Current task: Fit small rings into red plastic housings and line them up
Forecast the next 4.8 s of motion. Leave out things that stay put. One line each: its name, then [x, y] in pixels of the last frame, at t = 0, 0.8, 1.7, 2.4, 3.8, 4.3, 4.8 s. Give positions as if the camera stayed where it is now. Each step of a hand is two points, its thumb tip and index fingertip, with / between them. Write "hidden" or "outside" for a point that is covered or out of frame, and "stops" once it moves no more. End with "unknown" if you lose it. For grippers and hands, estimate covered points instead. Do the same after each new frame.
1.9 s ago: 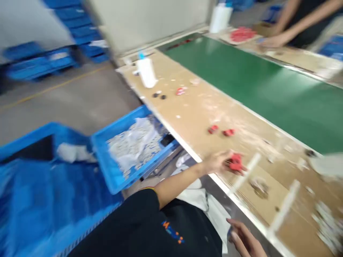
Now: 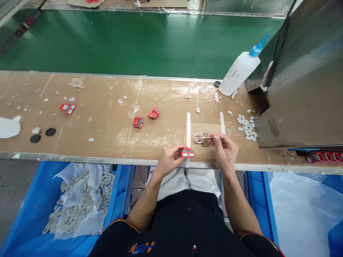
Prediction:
red plastic housing: [187, 153] [188, 153] [187, 154] [187, 155] [187, 164] [196, 172] [200, 185]
thin white applicator stick: [206, 137] [194, 151] [201, 140] stops
left hand: [189, 158]/[189, 150] [188, 157]/[189, 151] [189, 158]/[189, 152] [188, 160]/[190, 149] [188, 164]/[191, 161] [194, 177]/[197, 174] [200, 193]/[201, 178]
right hand: [213, 136]/[209, 137] [196, 150]/[190, 152] [231, 122]/[227, 118] [226, 118]/[224, 122] [193, 164]/[188, 165] [197, 177]/[195, 166] [206, 196]/[203, 182]

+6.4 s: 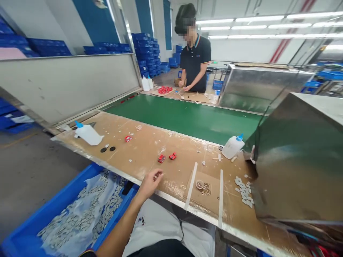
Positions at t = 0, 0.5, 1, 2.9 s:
left hand: [163, 175]/[165, 173] [176, 159]/[176, 149] [171, 163]/[173, 158] [153, 153]/[163, 150]

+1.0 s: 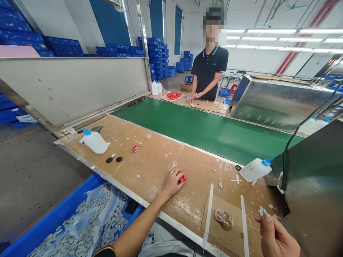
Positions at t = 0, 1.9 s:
left hand: [183, 182]/[185, 175] [164, 168]/[174, 164]

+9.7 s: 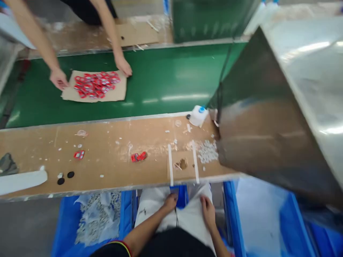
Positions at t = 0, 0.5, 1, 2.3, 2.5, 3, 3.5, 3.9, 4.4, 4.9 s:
red plastic housing: [143, 156] [143, 156] [143, 156] [143, 156] [143, 156] [145, 158] [167, 173] [165, 173] [171, 175] [174, 174]

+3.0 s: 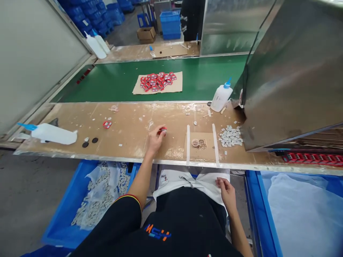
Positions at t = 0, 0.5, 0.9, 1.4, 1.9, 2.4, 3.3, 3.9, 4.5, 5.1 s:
red plastic housing: [163, 131] [183, 146] [182, 146] [187, 152] [191, 151] [191, 152] [190, 152] [190, 153] [192, 158] [192, 160]
small white plastic insert: [226, 153] [226, 153] [226, 153] [226, 153] [226, 153] [226, 153] [226, 153] [227, 152] [216, 149] [197, 159]
left hand: [166, 130]/[166, 127] [188, 150]/[188, 140] [175, 140]/[186, 145] [192, 154]/[189, 147] [193, 152]/[193, 150] [193, 153]/[194, 150] [193, 153]/[193, 150] [192, 154]/[193, 145] [193, 160]/[195, 153] [193, 162]/[195, 157]
right hand: [219, 178]/[216, 179] [203, 149]/[205, 145] [197, 140]/[195, 141] [198, 141]/[193, 142] [205, 139]/[202, 141] [196, 146]/[193, 148] [200, 144]/[197, 145] [228, 152]/[224, 149] [216, 148]/[213, 150] [196, 155]/[194, 157]

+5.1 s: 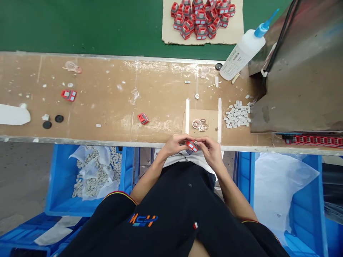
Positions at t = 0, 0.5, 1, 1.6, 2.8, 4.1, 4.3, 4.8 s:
red plastic housing: [191, 146] [189, 145] [196, 147] [196, 145] [292, 141] hidden hidden hidden
red plastic housing: [143, 119] [143, 119] [143, 119] [143, 119] [144, 117] [174, 130] [172, 134] [185, 137]
left hand: [193, 148]/[194, 142] [190, 146]/[193, 144] [195, 152]/[196, 148] [198, 151]/[199, 145] [151, 126]/[152, 119] [177, 133]/[177, 125] [169, 131]/[176, 129] [188, 142]/[188, 132]
right hand: [196, 141]/[194, 142] [194, 147]/[189, 145] [196, 151]/[195, 142] [198, 150]/[197, 142] [291, 145]/[289, 146] [201, 136]/[200, 129] [197, 131]/[194, 128] [200, 122]/[194, 124]

